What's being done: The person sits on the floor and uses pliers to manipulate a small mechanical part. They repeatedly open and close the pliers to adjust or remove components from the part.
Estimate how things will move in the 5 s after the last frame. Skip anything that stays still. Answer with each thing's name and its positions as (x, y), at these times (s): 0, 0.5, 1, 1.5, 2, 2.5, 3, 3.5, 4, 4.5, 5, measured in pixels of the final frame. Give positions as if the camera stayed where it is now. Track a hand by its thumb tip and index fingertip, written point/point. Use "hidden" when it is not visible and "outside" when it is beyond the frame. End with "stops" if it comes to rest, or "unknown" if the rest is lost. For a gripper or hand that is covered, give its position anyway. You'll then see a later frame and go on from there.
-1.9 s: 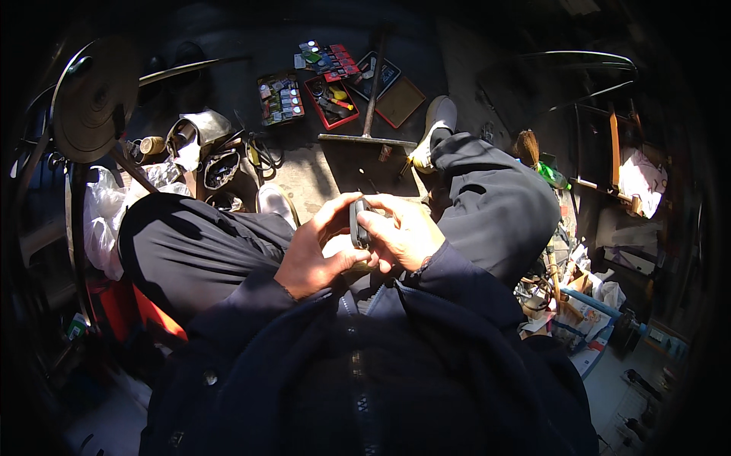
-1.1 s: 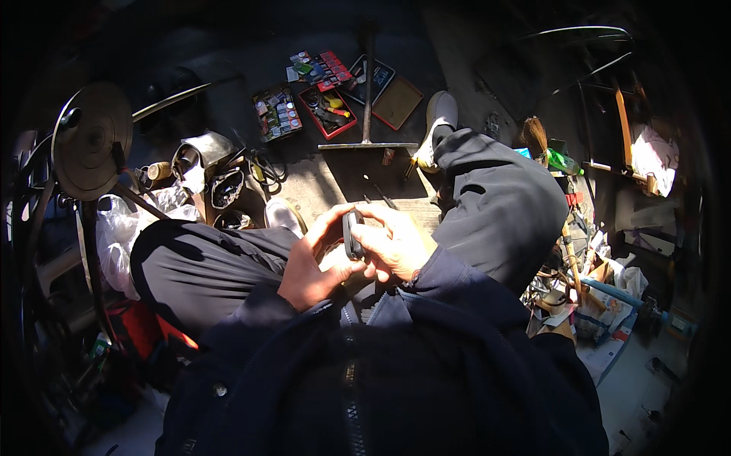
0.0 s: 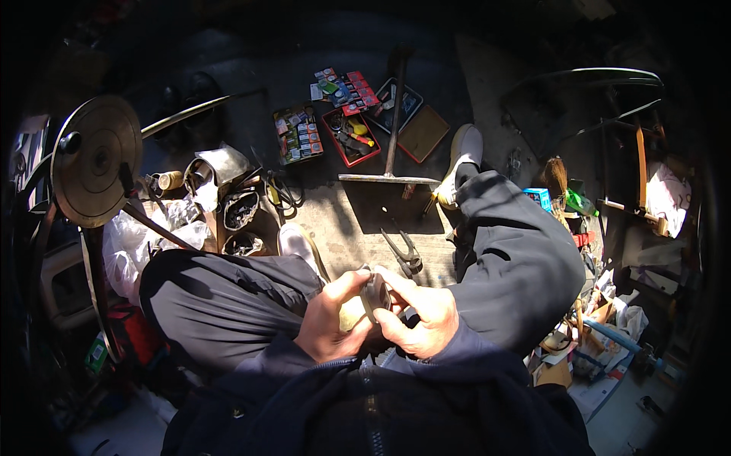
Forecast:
black key fob cover: (378, 293) (379, 285) (385, 283) (392, 293) (391, 292) (389, 291) (389, 289) (390, 292) (388, 288) (390, 288) (398, 276)
left hand: (376, 315)/(358, 276) (381, 314)/(371, 262) (375, 316)/(380, 261) (381, 329)/(386, 268) (385, 330)/(387, 268) (389, 329)/(386, 269) (390, 326)/(383, 270) (391, 323)/(382, 267) (387, 328)/(385, 264) (380, 325)/(380, 259) (382, 322)/(385, 259)
right hand: (382, 313)/(382, 267) (378, 301)/(386, 274) (382, 296)/(385, 266) (390, 301)/(385, 269) (393, 294)/(377, 283) (396, 292)/(378, 286) (396, 294)/(390, 259) (397, 300)/(393, 267) (389, 302)/(392, 269) (376, 304)/(386, 262) (400, 282)/(389, 269)

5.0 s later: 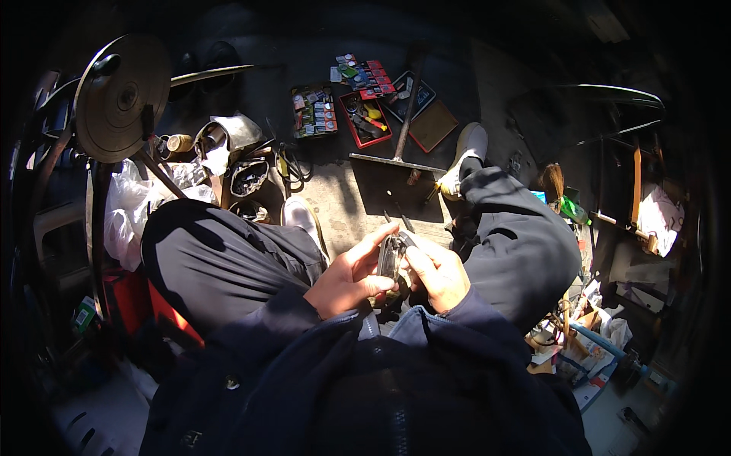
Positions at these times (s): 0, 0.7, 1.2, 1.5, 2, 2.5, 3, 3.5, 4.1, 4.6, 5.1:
black key fob body: (387, 259) (385, 258) (383, 255) (382, 253) (371, 253) (371, 260) (379, 271) (385, 274) stops
black key fob cover: (408, 246) (401, 251) (412, 251) (417, 250) (424, 247) (426, 258) (425, 269) (421, 274) (419, 279) (424, 286) (419, 289)
left hand: (391, 287)/(397, 228) (390, 281)/(396, 229) (390, 273)/(400, 232) (387, 269)/(397, 236) (383, 262)/(393, 238) (379, 273)/(389, 243) (383, 280)/(388, 249) (384, 286)/(391, 255) stops
right hand: (410, 251)/(398, 240) (397, 261)/(394, 235) (414, 249)/(403, 260) (430, 239)/(403, 244) (438, 236)/(411, 231) (425, 269)/(431, 240) (435, 274)/(425, 246) (446, 283)/(434, 279) (441, 291)/(435, 284) (445, 290)/(439, 293) (438, 296)/(433, 294)

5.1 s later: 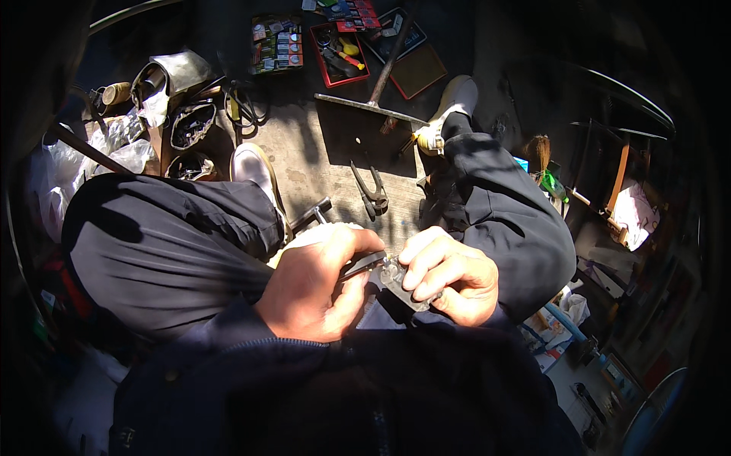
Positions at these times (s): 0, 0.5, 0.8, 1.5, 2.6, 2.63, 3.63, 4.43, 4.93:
black key fob cover: (403, 287) (407, 284) (407, 279) (413, 273) (414, 270) (413, 270) (412, 268) (405, 251) (401, 251)
left hand: (360, 275)/(372, 247) (366, 277)/(377, 250) (368, 280)/(377, 255) (357, 279)/(377, 253) (356, 271)/(374, 254) (359, 273)/(375, 254) (363, 273)/(373, 258) stops
right hand: (426, 297)/(421, 297) (426, 289)/(421, 286) (427, 290)/(420, 278) (431, 286)/(423, 267) (418, 279)/(420, 261) (418, 280)/(420, 261) (405, 276)/(423, 256) (401, 259)/(413, 222) (395, 262)/(410, 209)

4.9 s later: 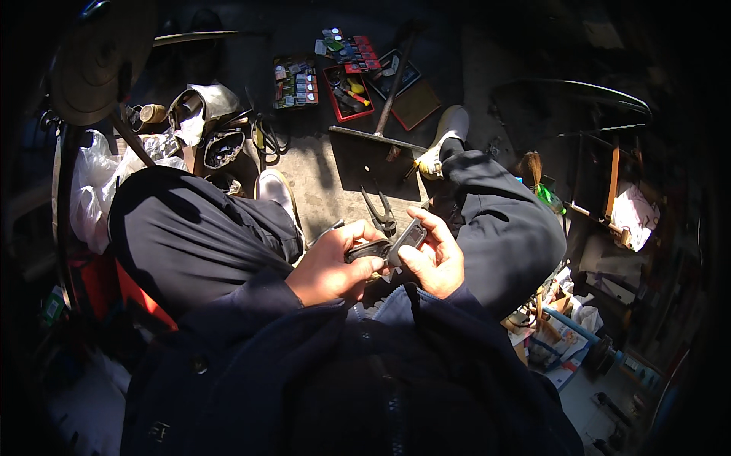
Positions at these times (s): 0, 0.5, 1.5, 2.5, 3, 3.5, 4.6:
black key fob body: (367, 251) (363, 253) (353, 244) (344, 248) (343, 252) (348, 254) (364, 242)
black key fob cover: (407, 243) (401, 244) (386, 233) (358, 243) (353, 248) (357, 249) (373, 239)
left hand: (377, 265)/(383, 252) (375, 266)/(383, 255) (374, 256)/(366, 251) (337, 198)/(356, 252) (340, 198)/(356, 245) (358, 216)/(370, 245) (362, 254)/(362, 241)
right hand: (402, 251)/(412, 209) (391, 258)/(406, 209) (380, 247)/(379, 230) (371, 255)/(366, 226) (370, 258)/(354, 231) (374, 254)/(363, 231) (383, 246)/(390, 235)

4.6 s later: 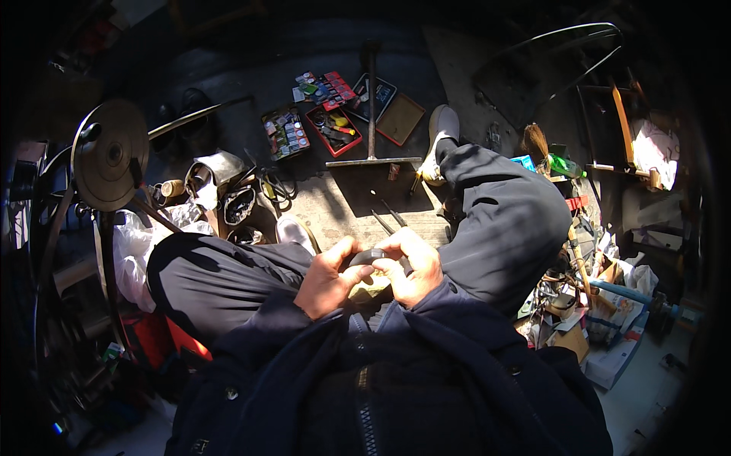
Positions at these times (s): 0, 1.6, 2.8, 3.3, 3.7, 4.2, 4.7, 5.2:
black key fob body: (364, 260) (359, 258) (359, 252) (360, 252) (366, 234) (362, 246) (362, 252) (366, 254)
black key fob cover: (372, 255) (363, 255) (364, 251) (364, 248) (371, 232) (367, 243) (368, 250) (372, 251)
left hand: (367, 272)/(366, 260) (358, 267)/(356, 246) (351, 256)/(354, 238) (357, 260)/(365, 235) (364, 238)/(369, 215) (363, 260)/(370, 244) (359, 264)/(370, 245) (364, 266)/(375, 249)
right hand: (380, 260)/(383, 248) (369, 266)/(373, 250) (365, 263)/(368, 250) (372, 260)/(374, 245) (353, 252)/(360, 231) (369, 269)/(375, 253) stops

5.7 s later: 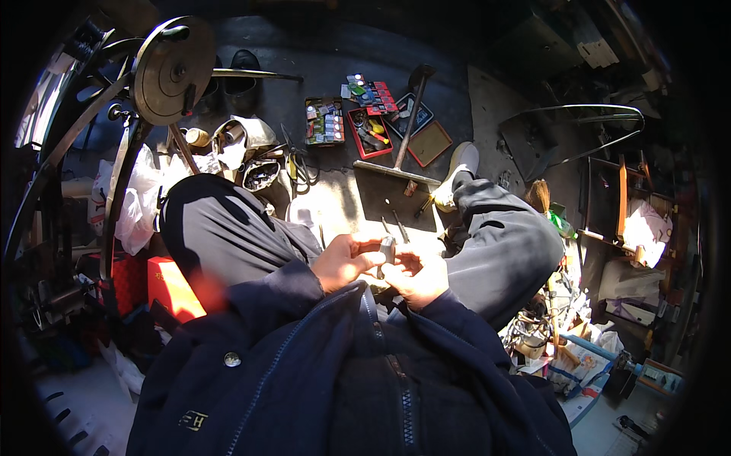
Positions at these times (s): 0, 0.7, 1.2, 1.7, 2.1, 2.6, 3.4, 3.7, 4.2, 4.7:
black key fob body: (385, 250) (385, 253) (387, 251) (383, 254) (377, 256) (368, 257) (364, 246) (366, 247) (372, 255) (368, 259)
left hand: (381, 258)/(394, 247) (379, 256)/(389, 245) (377, 264)/(390, 255) (379, 254)/(393, 252) (371, 249)/(381, 252) (371, 267)/(374, 258) (382, 251)/(377, 262) (383, 255)/(383, 264) (385, 268)/(385, 268) (364, 221)/(384, 255)
right hand: (382, 270)/(386, 252) (384, 268)/(386, 253) (385, 268)/(386, 252) (383, 270)/(385, 249) (388, 270)/(392, 246) (388, 270)/(388, 242) (396, 266)/(397, 236) (395, 251)/(399, 237) (392, 255)/(392, 218) (385, 261)/(380, 223)

